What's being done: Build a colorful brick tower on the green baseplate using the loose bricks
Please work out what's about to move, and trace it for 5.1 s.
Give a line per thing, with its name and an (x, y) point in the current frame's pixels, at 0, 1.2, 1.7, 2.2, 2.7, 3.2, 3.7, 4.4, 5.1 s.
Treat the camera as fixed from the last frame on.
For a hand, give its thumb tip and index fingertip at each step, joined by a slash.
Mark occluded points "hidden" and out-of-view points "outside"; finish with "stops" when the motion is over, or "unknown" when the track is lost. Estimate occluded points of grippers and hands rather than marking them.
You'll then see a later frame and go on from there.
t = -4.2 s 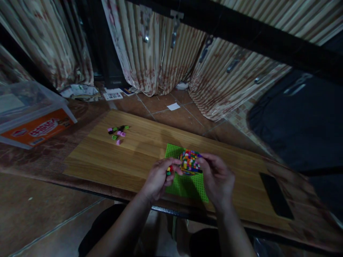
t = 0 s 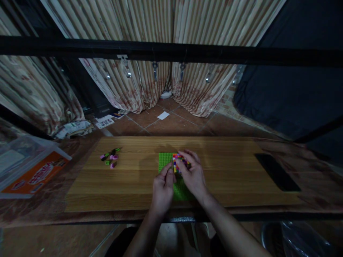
handful of colorful bricks: hidden outside outside (195, 255) (179, 209) hidden hidden (175, 185) (174, 241)
small lime green brick: hidden outside outside outside (200, 171) (189, 165) hidden hidden hidden
left hand: (172, 170)/(174, 164) outside/(211, 223) outside/(250, 231) (186, 231)/(194, 222) (182, 195)/(184, 192) (183, 171)/(185, 169) (190, 174)/(190, 166) (175, 173)/(179, 166) (166, 224)/(176, 205)
right hand: (180, 160)/(179, 152) outside outside outside (203, 173)/(199, 170) (192, 166)/(188, 166) (192, 165)/(188, 165) (200, 165)/(199, 165) (196, 241)/(185, 230)

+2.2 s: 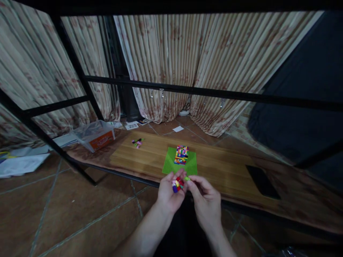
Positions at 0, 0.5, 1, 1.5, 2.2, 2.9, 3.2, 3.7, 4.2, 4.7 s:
handful of colorful bricks: (177, 184) (174, 169) hidden hidden (175, 159) (168, 179) (170, 179) (171, 169) (174, 160) (171, 161)
small lime green brick: (187, 179) (192, 155) (186, 152) hidden hidden hidden hidden hidden hidden hidden
small red brick: hidden hidden hidden hidden hidden (175, 174) (176, 174) (188, 152) (184, 152) hidden
left hand: (175, 173)/(180, 170) (178, 162)/(179, 163) (181, 151)/(183, 153) (186, 157)/(188, 154) (177, 152)/(180, 150) (166, 170)/(173, 164) (169, 170)/(175, 165) (173, 163)/(176, 163) (177, 152)/(179, 153) (170, 153)/(176, 151)
right hand: (190, 183)/(188, 179) (193, 155)/(192, 155) (188, 153)/(186, 153) (188, 153)/(186, 153) (192, 150)/(192, 151) (179, 176)/(175, 172) (180, 174)/(177, 173) (190, 153)/(187, 153) (186, 153)/(183, 152) (188, 149)/(189, 147)

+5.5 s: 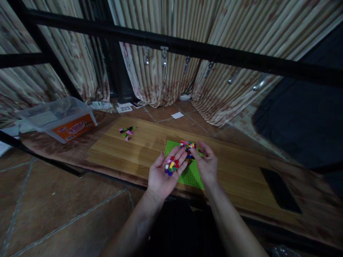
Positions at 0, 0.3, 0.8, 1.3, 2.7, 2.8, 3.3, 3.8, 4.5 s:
handful of colorful bricks: (171, 166) (170, 172) (172, 182) (168, 184) (169, 197) (173, 203) (182, 216) (185, 196) (187, 175)
small yellow brick: (171, 166) (171, 172) (174, 184) hidden (172, 198) (174, 205) (190, 198) (208, 191) (200, 153)
left hand: (165, 153)/(178, 148) (166, 159)/(178, 153) (170, 168)/(179, 163) (172, 173)/(175, 171) (169, 181)/(178, 178) (172, 186)/(181, 184) (185, 195)/(193, 195) unknown
right hand: (193, 149)/(197, 142) (181, 175)/(175, 169) (181, 182)/(175, 180) (192, 151)/(188, 151) (177, 207)/(171, 195) (177, 213)/(170, 201) (191, 217)/(181, 207) (213, 195)/(205, 188) (201, 154)/(201, 152)

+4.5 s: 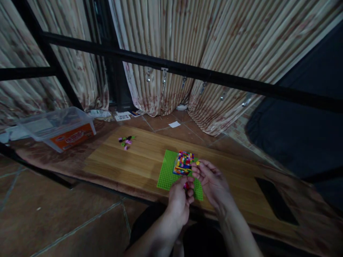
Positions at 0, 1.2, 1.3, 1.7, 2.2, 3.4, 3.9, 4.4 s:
small red brick: hidden hidden hidden hidden hidden (196, 180) (194, 176) (184, 162)
left hand: (188, 178)/(192, 180) (189, 179)/(194, 182) (189, 179)/(194, 182) (189, 179)/(193, 182) (183, 173)/(190, 169) (197, 180)/(197, 182) (195, 179)/(192, 179) (187, 176)/(189, 175)
right hand: (200, 165)/(199, 162) (187, 161)/(183, 161) (187, 160)/(185, 161) (188, 162)/(185, 166) (199, 178)/(193, 175) (199, 181)/(196, 178) (195, 179)/(193, 176) (187, 163)/(185, 161)

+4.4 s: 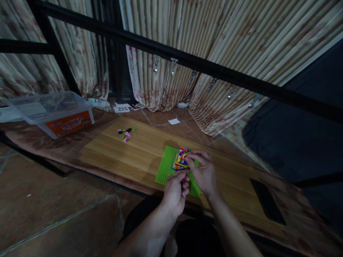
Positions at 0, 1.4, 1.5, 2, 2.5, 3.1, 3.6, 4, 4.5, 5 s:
small red brick: hidden hidden hidden (185, 172) (189, 169) (185, 154) hidden hidden hidden hidden
left hand: (187, 172)/(189, 172) (183, 169)/(187, 172) (178, 166)/(185, 169) (174, 164)/(187, 162) (176, 166)/(187, 166) (181, 176)/(184, 174) (183, 176)/(186, 174) (183, 176)/(186, 174) (184, 176)/(186, 175) (178, 169)/(187, 170)
right hand: (188, 159)/(186, 158) (185, 154)/(187, 150) (184, 154)/(187, 150) (194, 174)/(189, 168) (190, 172)/(187, 170) (189, 156)/(183, 154) (185, 157)/(179, 156) (188, 155)/(185, 152) (184, 154)/(185, 149) (198, 153)/(196, 151)

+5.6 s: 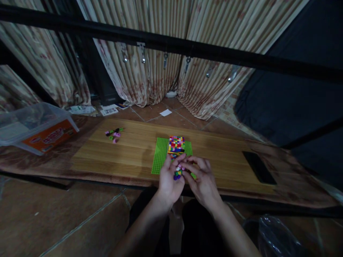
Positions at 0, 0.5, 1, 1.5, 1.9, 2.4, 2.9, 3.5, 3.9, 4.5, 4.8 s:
handful of colorful bricks: (178, 172) hidden hidden hidden hidden hidden hidden hidden (171, 170) stops
small pink brick: (183, 168) (183, 167) (184, 165) (178, 164) (178, 163) (177, 163) (176, 162) (176, 158) hidden hidden hidden
left hand: (169, 155)/(184, 156) (188, 163)/(187, 166) (185, 163)/(184, 166) (178, 162)/(179, 164) (178, 161)/(179, 165) (178, 163)/(177, 167) (176, 162)/(176, 166) (174, 157)/(177, 164) (170, 156)/(177, 161) stops
right hand: (185, 171)/(179, 164) (189, 166)/(187, 164) (185, 162)/(185, 164) (171, 145)/(171, 144) (171, 144)/(171, 144) (171, 146)/(169, 146) (172, 147)/(168, 145) (179, 162)/(175, 159) (176, 151)/(173, 150) (172, 146)/(169, 147) (172, 146)/(168, 148)

